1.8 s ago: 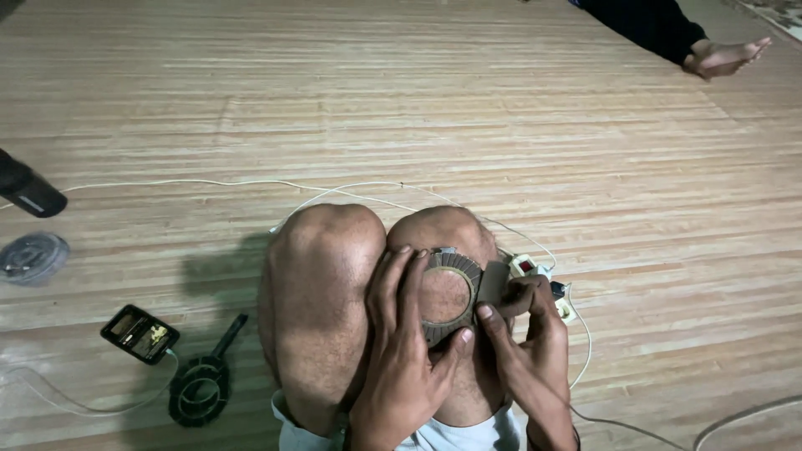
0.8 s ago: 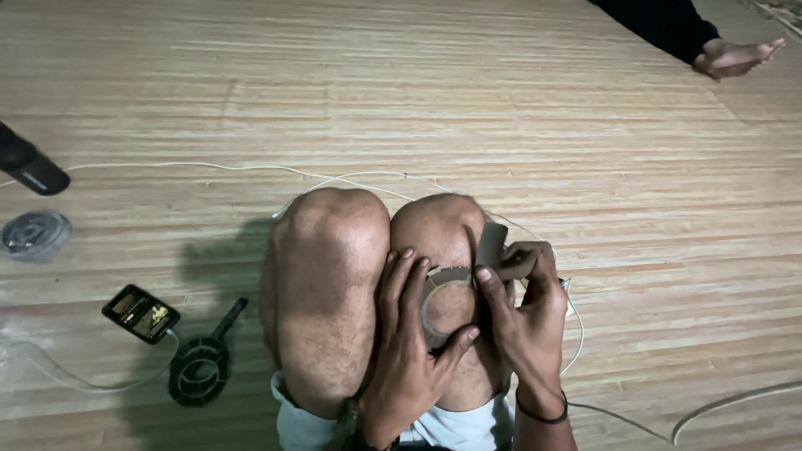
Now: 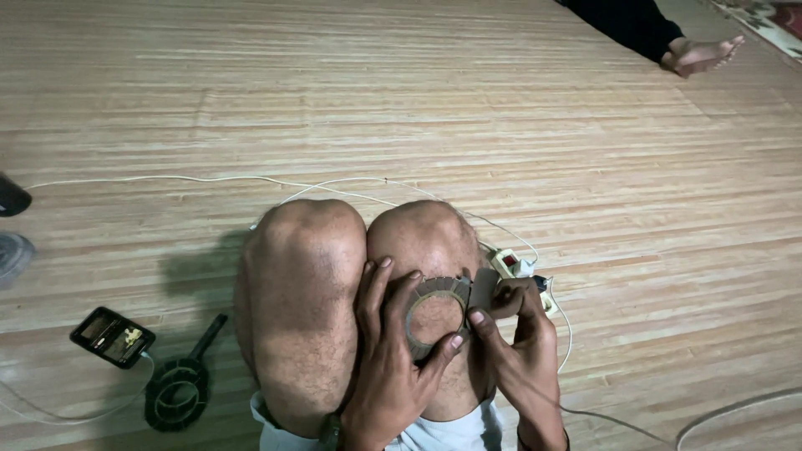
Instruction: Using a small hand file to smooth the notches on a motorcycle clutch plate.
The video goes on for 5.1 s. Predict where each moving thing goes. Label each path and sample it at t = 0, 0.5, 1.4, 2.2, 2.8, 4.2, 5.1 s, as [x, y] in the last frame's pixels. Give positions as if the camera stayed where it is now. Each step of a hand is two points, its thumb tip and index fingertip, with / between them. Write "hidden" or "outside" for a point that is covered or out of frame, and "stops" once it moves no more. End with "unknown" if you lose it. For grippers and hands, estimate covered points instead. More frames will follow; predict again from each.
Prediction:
flat dark abrasive strip (file): [482, 289] [485, 292] [472, 260] [480, 276] [472, 271] [483, 301] [487, 264]
right hand: [468, 314]/[492, 327] [471, 317]/[492, 328] [460, 293]/[483, 304] [467, 303]/[488, 323] [461, 298]/[479, 313] [466, 322]/[481, 336] [463, 288]/[483, 290]

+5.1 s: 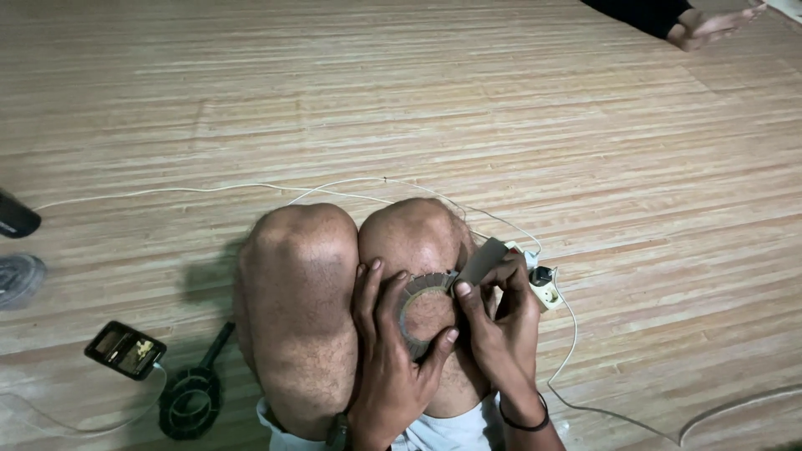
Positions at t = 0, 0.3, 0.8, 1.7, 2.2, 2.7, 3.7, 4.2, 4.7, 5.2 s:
flat dark abrasive strip (file): [481, 262] [482, 255] [476, 285] [488, 313] [490, 305] [496, 281] [513, 303] [493, 313] [476, 285] [487, 293]
left hand: [457, 333]/[404, 279] [457, 334]/[404, 280] [457, 335]/[404, 280] [458, 333]/[408, 279] [459, 332]/[406, 279] [457, 333]/[404, 279] [461, 333]/[400, 280] [458, 335]/[400, 280] [455, 335]/[379, 283] [453, 337]/[381, 283]
right hand: [459, 287]/[478, 288] [456, 281]/[462, 269] [453, 288]/[472, 286] [463, 313]/[479, 313] [464, 303]/[479, 305] [474, 283]/[488, 288] [483, 312]/[491, 298] [468, 313]/[486, 314] [453, 288]/[468, 284] [460, 310]/[471, 286]

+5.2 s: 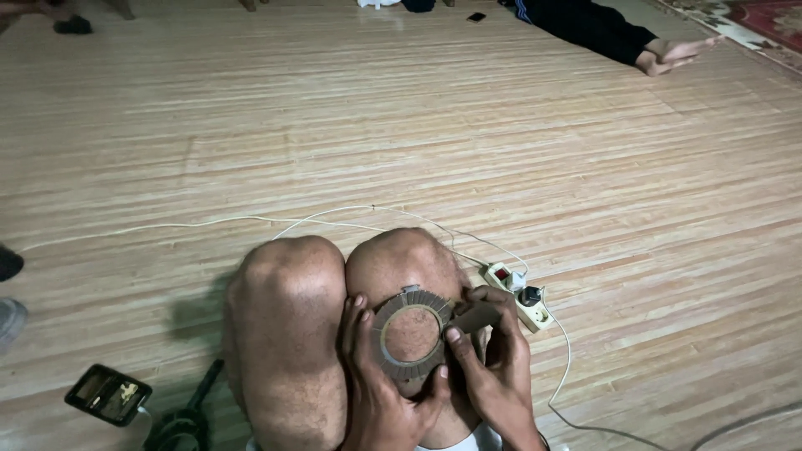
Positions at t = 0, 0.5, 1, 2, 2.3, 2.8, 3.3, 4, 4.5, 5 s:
flat dark abrasive strip (file): [475, 318] [472, 341] [470, 338] [470, 342] [467, 313] [466, 306] [451, 301] [460, 338] [471, 347] [469, 344]
right hand: [450, 337]/[460, 312] [452, 345]/[468, 348] [453, 344]/[456, 337] [451, 343]/[467, 351] [442, 315]/[458, 324] [445, 310]/[461, 316] [432, 307]/[447, 312] [439, 338]/[454, 346] [451, 346]/[463, 352] [450, 341]/[459, 331]

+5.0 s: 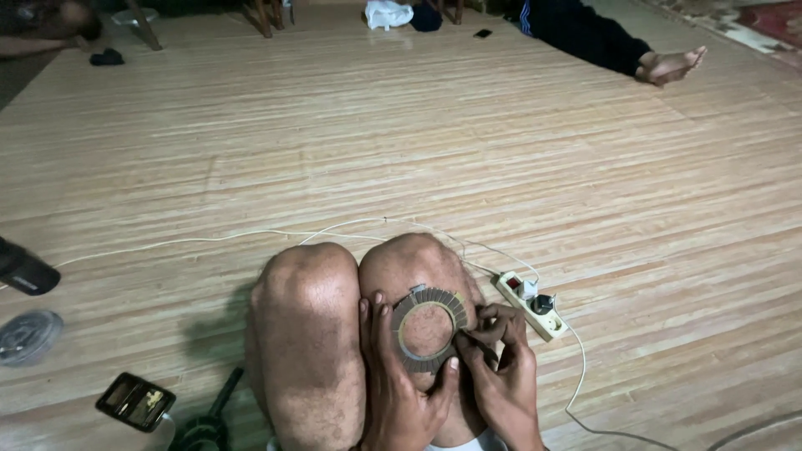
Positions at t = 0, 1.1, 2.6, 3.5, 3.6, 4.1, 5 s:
flat dark abrasive strip (file): [480, 343] [488, 318] [468, 297] [473, 303] [475, 307] [478, 306] [480, 315]
right hand: [462, 341]/[470, 331] [467, 321]/[484, 323] [448, 303]/[463, 309] [451, 308]/[475, 317] [452, 312]/[470, 321] [457, 307]/[474, 315] [454, 313]/[472, 325]

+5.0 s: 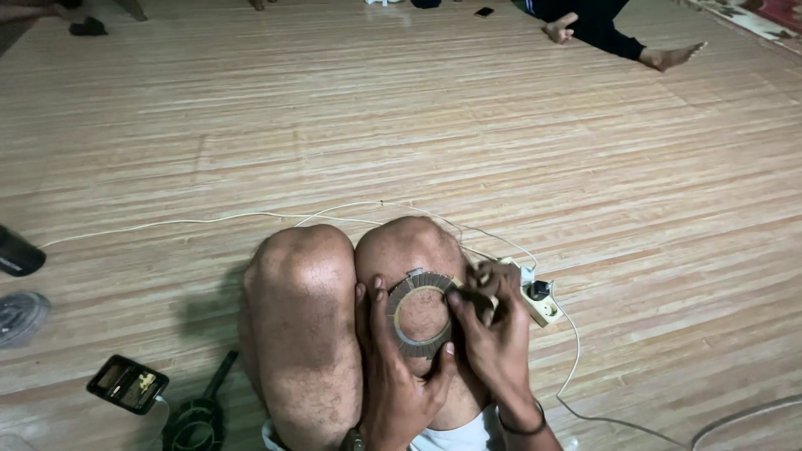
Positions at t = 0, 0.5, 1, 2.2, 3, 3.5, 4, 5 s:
ring-shaped clutch plate: [422, 314] [424, 312] [426, 314] [427, 313] [428, 323] [429, 349] [424, 352] [415, 340]
flat dark abrasive strip (file): [476, 299] [480, 298] [481, 316] [485, 294] [482, 295] [469, 331] [451, 338] [472, 308]
left hand: [449, 346]/[381, 293] [452, 343]/[383, 291] [452, 344]/[385, 293] [454, 346]/[386, 293] [420, 355]/[374, 310] [417, 359]/[404, 332] [419, 356]/[416, 360] [450, 373]/[367, 311]
right hand: [450, 297]/[468, 310] [457, 297]/[475, 306] [458, 314]/[472, 318] [459, 295]/[477, 300] [465, 300]/[485, 305] [455, 333]/[479, 336] [436, 341]/[460, 341] [449, 312]/[476, 316]

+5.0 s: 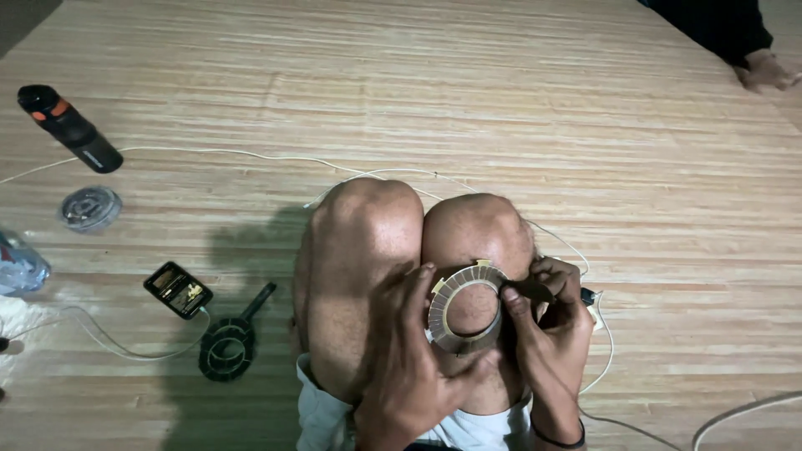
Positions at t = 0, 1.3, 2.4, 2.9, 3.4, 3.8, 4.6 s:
ring-shaped clutch plate: [470, 308] [473, 287] stops
flat dark abrasive strip (file): [530, 291] [546, 320] [551, 278] [549, 294] [533, 274] [488, 251] [503, 254]
left hand: [498, 349]/[429, 268] [508, 318]/[437, 248] [506, 322]/[439, 247] stops
right hand: [504, 289]/[533, 300] [513, 312]/[535, 283] [510, 284]/[527, 261] [520, 290]/[535, 295] [512, 275]/[528, 285] [486, 254]/[494, 232] [479, 258]/[496, 256]

